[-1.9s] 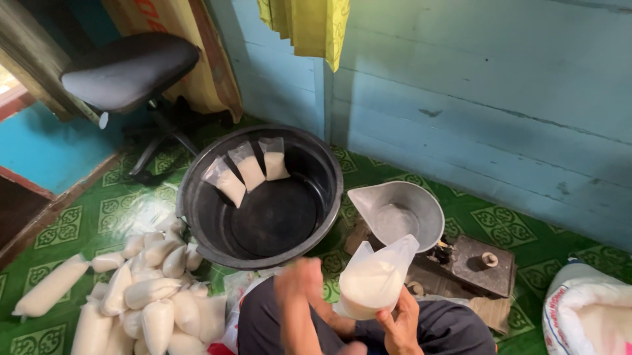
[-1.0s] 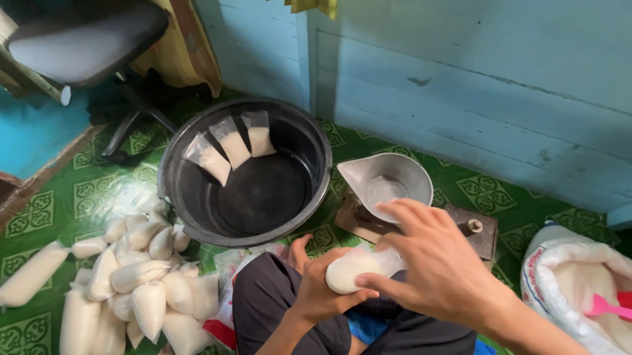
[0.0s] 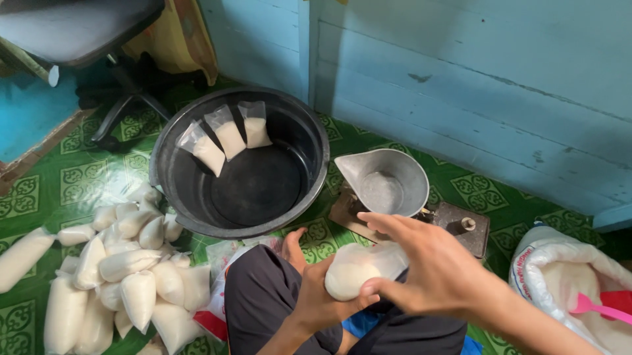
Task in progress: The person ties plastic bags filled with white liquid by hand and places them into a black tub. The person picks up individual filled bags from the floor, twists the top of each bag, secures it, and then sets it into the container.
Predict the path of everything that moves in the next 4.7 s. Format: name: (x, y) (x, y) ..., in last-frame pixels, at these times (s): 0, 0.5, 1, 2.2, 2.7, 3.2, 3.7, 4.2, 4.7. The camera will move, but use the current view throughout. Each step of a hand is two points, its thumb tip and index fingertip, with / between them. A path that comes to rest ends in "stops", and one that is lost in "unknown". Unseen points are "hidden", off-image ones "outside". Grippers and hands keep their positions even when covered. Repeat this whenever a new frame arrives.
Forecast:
clear plastic bag with white filling: (355, 272) (347, 302) (351, 347) (368, 281) (353, 262) (341, 247) (343, 271) (332, 282) (344, 302)
left hand: (375, 294)/(361, 256) (374, 318)/(350, 313) (372, 344)/(368, 336) (378, 306)/(381, 262) (399, 272)/(361, 240) (372, 262)/(309, 229) (365, 294)/(345, 285) (361, 300)/(343, 287) (358, 319)/(349, 306)
right hand: (362, 289)/(362, 214) (338, 301)/(370, 285) (382, 321)/(397, 327) unknown

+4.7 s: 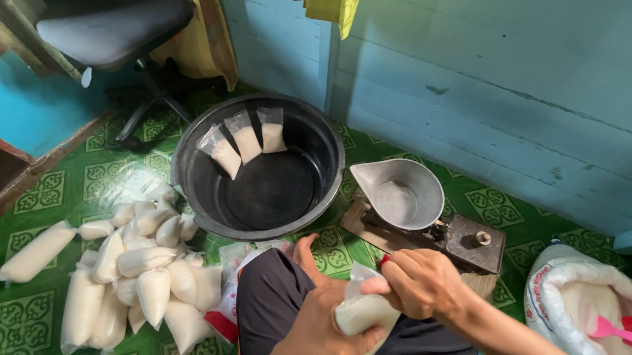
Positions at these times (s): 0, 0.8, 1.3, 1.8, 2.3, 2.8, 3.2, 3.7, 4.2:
clear plastic bag with white filling: (364, 309) (367, 291) (411, 279) (480, 300) (506, 302) (487, 302) (488, 305) (491, 310) (470, 311)
left hand: (379, 327)/(369, 314) (384, 310)/(366, 294) (414, 291)/(408, 264) (474, 285)/(477, 285) (517, 320)/(527, 274) (458, 311)/(451, 291) (455, 304)/(450, 285) (470, 306)/(459, 298) (468, 301)/(457, 296)
right hand: (366, 288)/(402, 286) (394, 283)/(390, 255) (436, 274)/(431, 276) (505, 294)/(501, 297) (518, 300)/(516, 301) (522, 300)/(521, 303) (524, 301)/(522, 303) (500, 337)/(516, 304) (474, 311)/(481, 305)

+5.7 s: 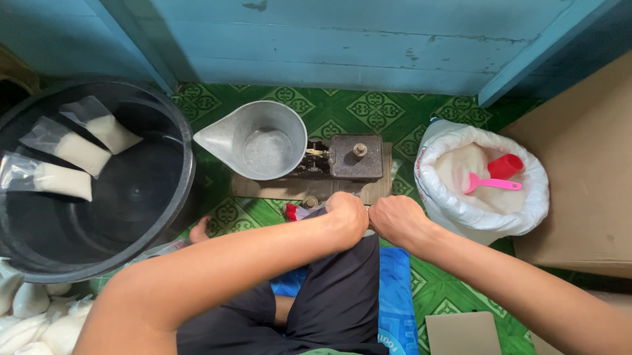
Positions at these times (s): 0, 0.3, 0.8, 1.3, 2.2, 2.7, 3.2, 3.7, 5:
clear plastic bag with white filling: (368, 227) (371, 226) (375, 233) (374, 221) (365, 234) (362, 237) (369, 240) (370, 240) (365, 243)
left hand: (354, 221)/(350, 220) (361, 221)/(354, 224) (358, 239)/(353, 237) (360, 227)/(357, 227) (370, 230)/(345, 235) (374, 222)/(353, 246) (363, 237)/(350, 235) (356, 233)/(353, 235) (377, 221)/(364, 248)
right hand: (376, 216)/(388, 223) (378, 220)/(391, 226) (385, 229)/(396, 230) (386, 221)/(394, 225) (377, 229)/(388, 238) (372, 227)/(394, 240) (382, 239)/(388, 235) (382, 236)/(391, 239) (373, 226)/(398, 242)

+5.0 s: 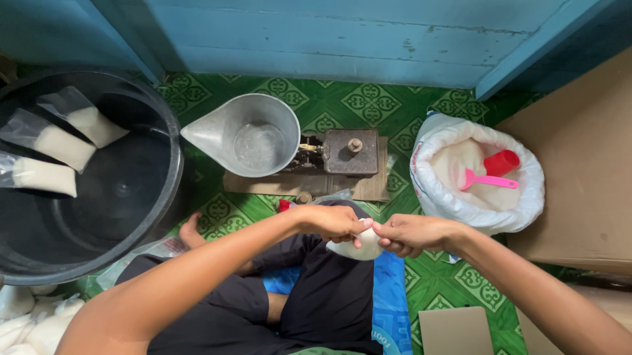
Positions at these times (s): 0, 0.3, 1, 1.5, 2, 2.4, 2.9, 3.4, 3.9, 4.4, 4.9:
clear plastic bag with white filling: (359, 244) (359, 241) (368, 231) (369, 232) (370, 212) (406, 232) (516, 289) (375, 277) (356, 249) (361, 229) (368, 219)
left hand: (372, 221)/(358, 248) (367, 220)/(364, 243) (367, 230)/(370, 239) (366, 236)/(365, 239) (372, 195)/(368, 201) (414, 207)/(417, 205) (476, 283)/(466, 301) (371, 292)/(355, 302) (353, 232)/(341, 230) (372, 213)/(352, 213) (366, 211)/(356, 215)
right hand: (368, 226)/(393, 243) (369, 218)/(386, 237) (375, 234)/(380, 235) (374, 234)/(378, 240) (383, 214)/(384, 213) (397, 223)/(410, 228) (381, 295)/(371, 309) (396, 279)/(398, 268) (412, 230)/(418, 238) (385, 222)/(393, 229) (377, 222)/(374, 223)

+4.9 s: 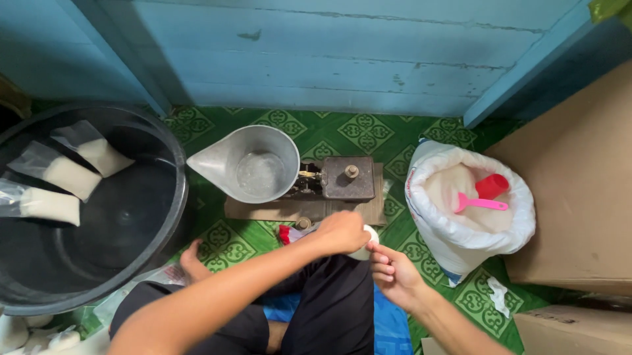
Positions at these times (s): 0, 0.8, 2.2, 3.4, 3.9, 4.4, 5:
clear plastic bag with white filling: (365, 243) (415, 319) (361, 262) stops
left hand: (363, 235)/(354, 239) (376, 292)/(370, 301) (368, 256)/(353, 260) (360, 250)/(354, 239) (363, 251)/(364, 250) (367, 252)/(360, 242) (366, 249)/(351, 243)
right hand: (374, 246)/(372, 246) (397, 272)/(393, 261) (368, 252)/(381, 265) (366, 249)/(361, 249) (366, 246)/(366, 244) (374, 242)/(366, 243) (368, 252)/(369, 256)

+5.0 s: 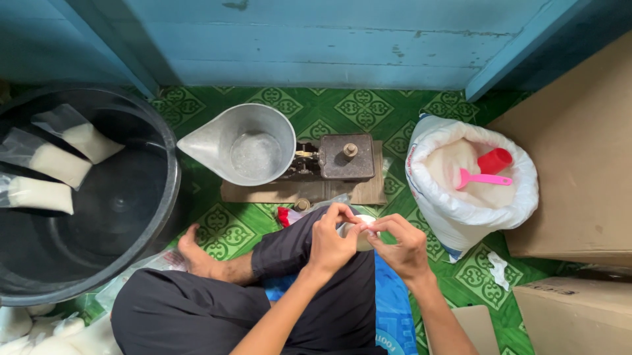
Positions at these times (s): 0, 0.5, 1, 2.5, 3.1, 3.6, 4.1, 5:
left hand: (367, 225)/(352, 219) (366, 222)/(369, 205) (364, 221)/(358, 225) (359, 226)/(348, 239) (361, 228)/(354, 231) (351, 228)/(357, 232) (351, 226)/(350, 226) (367, 223)/(364, 222)

